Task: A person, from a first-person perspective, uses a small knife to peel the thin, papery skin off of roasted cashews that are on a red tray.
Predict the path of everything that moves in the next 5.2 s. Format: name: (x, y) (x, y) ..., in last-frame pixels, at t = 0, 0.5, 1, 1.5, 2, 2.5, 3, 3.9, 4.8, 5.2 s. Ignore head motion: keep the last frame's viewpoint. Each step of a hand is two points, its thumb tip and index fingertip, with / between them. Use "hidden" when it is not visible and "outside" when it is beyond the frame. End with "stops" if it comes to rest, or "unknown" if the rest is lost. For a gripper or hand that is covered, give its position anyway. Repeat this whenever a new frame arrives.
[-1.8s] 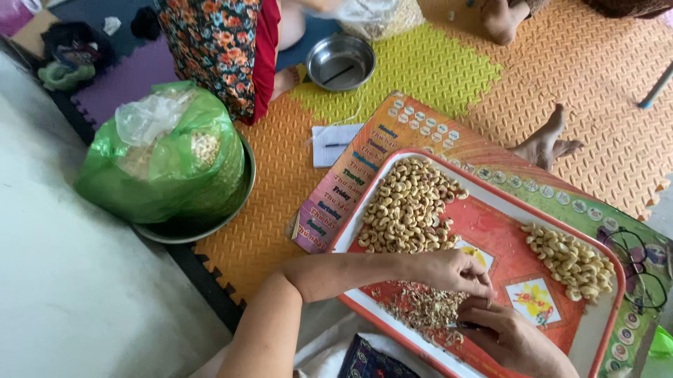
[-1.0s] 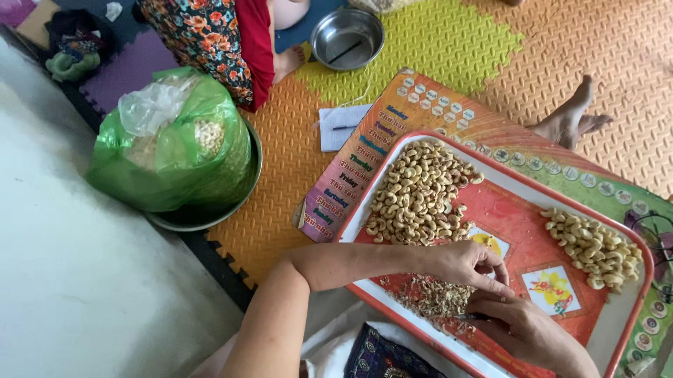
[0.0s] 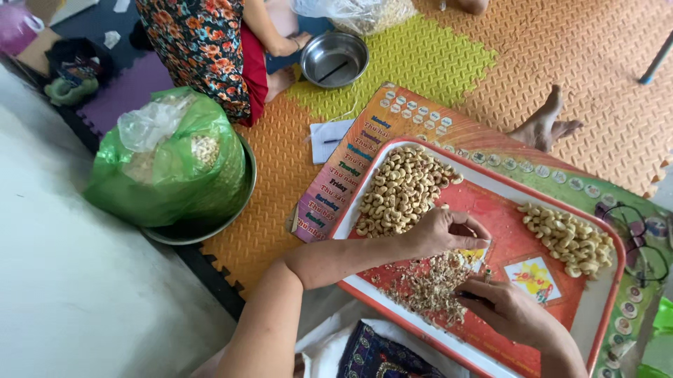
small dark-handled knife: (467, 295) (465, 293) (492, 262) (491, 267) (482, 269) hidden hidden (498, 266) hidden hidden
single cashew nut: hidden hidden (488, 244) (474, 255) (474, 257) (473, 260) (472, 262) (478, 244) (479, 254) (482, 251)
left hand: (483, 252)/(487, 244) (484, 246)/(493, 243) (468, 247)/(483, 229) (465, 265)/(472, 252) (467, 272)/(471, 250) (464, 278)/(469, 256) (465, 281)/(470, 260) (472, 257)/(479, 234) (476, 265)/(476, 244) (477, 266)/(478, 244)
right hand: (463, 306)/(462, 304) (456, 306)/(450, 295) (487, 279)/(499, 248) (495, 281)/(488, 256) (491, 285)/(483, 260) (496, 287)/(481, 263) (490, 286)/(482, 262) (499, 281)/(495, 253) (491, 279)/(485, 248) (489, 281)/(485, 255)

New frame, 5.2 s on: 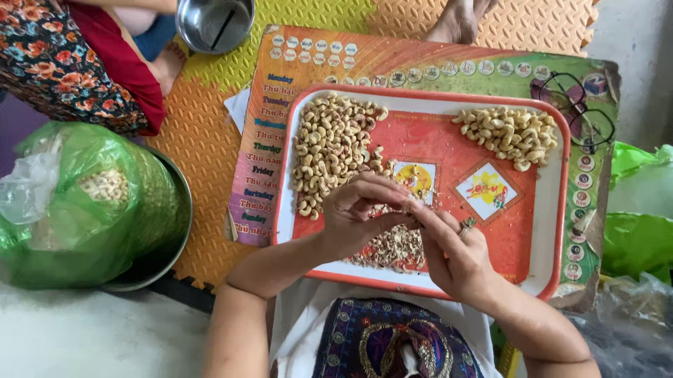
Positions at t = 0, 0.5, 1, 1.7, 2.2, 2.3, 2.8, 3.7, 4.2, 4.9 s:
small dark-handled knife: hidden hidden (453, 191) (446, 187) (448, 189) (449, 191) (448, 194) (447, 186) (448, 193) (423, 230)
single cashew nut: (408, 209) (411, 208) hidden hidden (405, 189) (396, 197) (408, 180) (407, 186) (406, 189) (406, 213)
left hand: (409, 226)/(401, 204) (409, 227)/(398, 206) (279, 70)/(342, 89) (397, 219)/(411, 210) (403, 189)/(416, 178) (402, 190)/(412, 174) (404, 188)/(415, 177) (405, 9)/(407, 4) (405, 181)/(420, 174) (404, 228)/(402, 210)
right hand: (428, 233)/(413, 211) (427, 234)/(419, 208) (459, 206)/(459, 173) (450, 206)/(450, 170) (452, 205)/(449, 172) (453, 206)/(451, 173) (452, 209)/(448, 171) (451, 205)/(450, 169) (451, 210)/(451, 173) (420, 243)/(409, 215)

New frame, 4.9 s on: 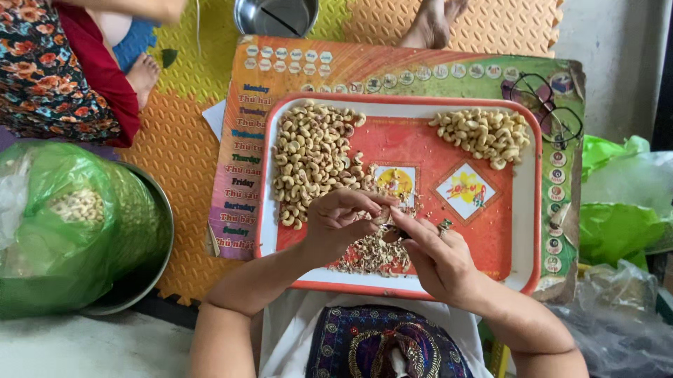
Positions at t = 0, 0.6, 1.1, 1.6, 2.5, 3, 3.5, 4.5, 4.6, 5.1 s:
single cashew nut: (383, 215) (383, 230) (382, 232) (383, 229) (379, 220) (380, 226) (380, 228) (382, 232) stops
left hand: (382, 230)/(379, 213) (382, 246)/(382, 233) (381, 250)/(375, 235) (382, 244)/(379, 225) (380, 239)/(375, 214) (379, 244)/(377, 221) (380, 246)/(380, 222) (383, 250)/(383, 225) (381, 249)/(382, 225) (382, 245)/(387, 221)
right hand: (398, 244)/(386, 217) (407, 246)/(386, 227) (408, 255)/(395, 231) (409, 246)/(388, 228) (403, 241)/(381, 218) (409, 242)/(386, 224) (413, 245)/(387, 230) (410, 249)/(387, 232) (409, 246)/(386, 230) (413, 247)/(392, 229)

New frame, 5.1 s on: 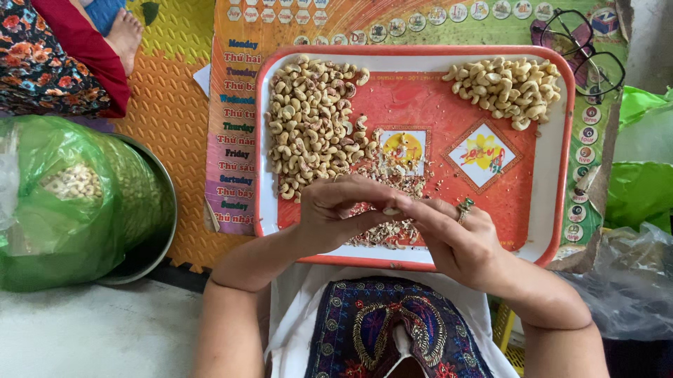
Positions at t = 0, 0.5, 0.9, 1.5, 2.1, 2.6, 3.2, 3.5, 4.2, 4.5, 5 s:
single cashew nut: (390, 209) (391, 204) (391, 199) (386, 195) (383, 196) (385, 197) (386, 198) (384, 197) (381, 204) (382, 203) (383, 193)
left hand: (387, 223)/(392, 198) (379, 207)/(385, 177) (385, 209)/(374, 174) (384, 215)/(387, 190) (381, 213)/(383, 188) (385, 214)/(384, 191) (384, 213)/(392, 190) (380, 210)/(387, 187) (380, 220)/(383, 195) (383, 217)/(385, 196) (382, 210)/(384, 186)
right hand: (423, 225)/(398, 205) (419, 220)/(392, 202) (418, 216)/(398, 192) (410, 223)/(387, 198) (419, 220)/(392, 203) (415, 217)/(389, 201) (412, 219)/(390, 200) (412, 224)/(390, 201) (405, 228)/(380, 208) (407, 222)/(381, 207) (407, 223)/(386, 197)

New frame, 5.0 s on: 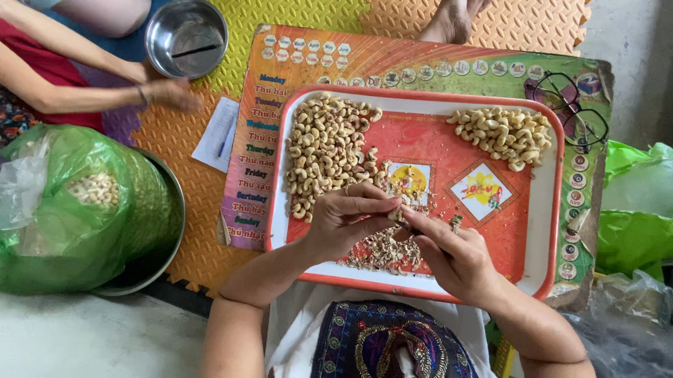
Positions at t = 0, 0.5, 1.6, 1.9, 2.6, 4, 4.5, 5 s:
small dark-handled knife: hidden hidden (425, 205) (411, 219) (410, 222) (407, 223) (416, 201) (422, 187)
single cashew nut: (395, 213) (395, 217) (390, 197) (391, 201) (392, 204) (393, 208) (400, 197) (127, 47)
left hand: (393, 229)/(397, 207) (395, 233)/(398, 212) (387, 212)/(393, 188) (386, 215)/(388, 189) (390, 220)/(391, 194) (389, 222)/(395, 197) (392, 209)/(398, 185) (132, 73)/(109, 32)
right hand: (416, 241)/(398, 216) (414, 235)/(394, 218) (434, 220)/(419, 193) (417, 235)/(401, 206) (419, 236)/(401, 209) (416, 239)/(398, 214) (425, 217)/(414, 195) (413, 200)/(428, 198)

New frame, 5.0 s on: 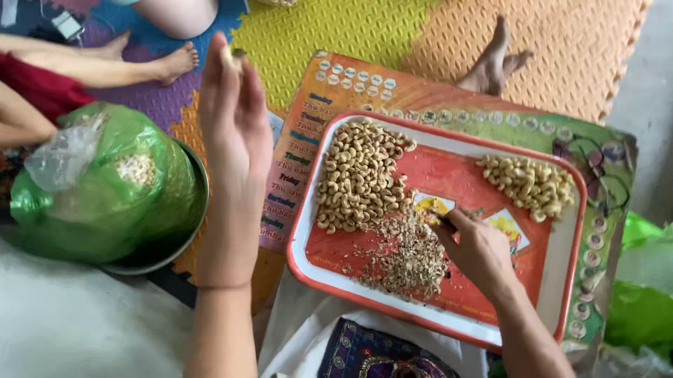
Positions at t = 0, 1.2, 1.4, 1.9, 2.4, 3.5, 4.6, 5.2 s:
small dark-handled knife: (445, 220) (441, 231) (431, 243) (447, 231) (448, 223) (421, 280) stops
single cashew nut: (230, 59) hidden hidden hidden hidden (444, 249) (436, 223) (434, 222)
left hand: (231, 80)/(217, 45) (362, 145)/(351, 118) (414, 189)/(422, 173) (415, 210)/(417, 180) (383, 96)/(364, 60) (441, 252)/(457, 240) (431, 228)/(440, 217) (430, 223)/(438, 219)
right hand: (435, 232)/(449, 232) (437, 246)/(439, 230) (429, 258)/(424, 240) (443, 243)/(441, 229) (449, 237)/(446, 221) (421, 294)/(413, 288) (419, 293)/(403, 276) (417, 294)/(400, 276)

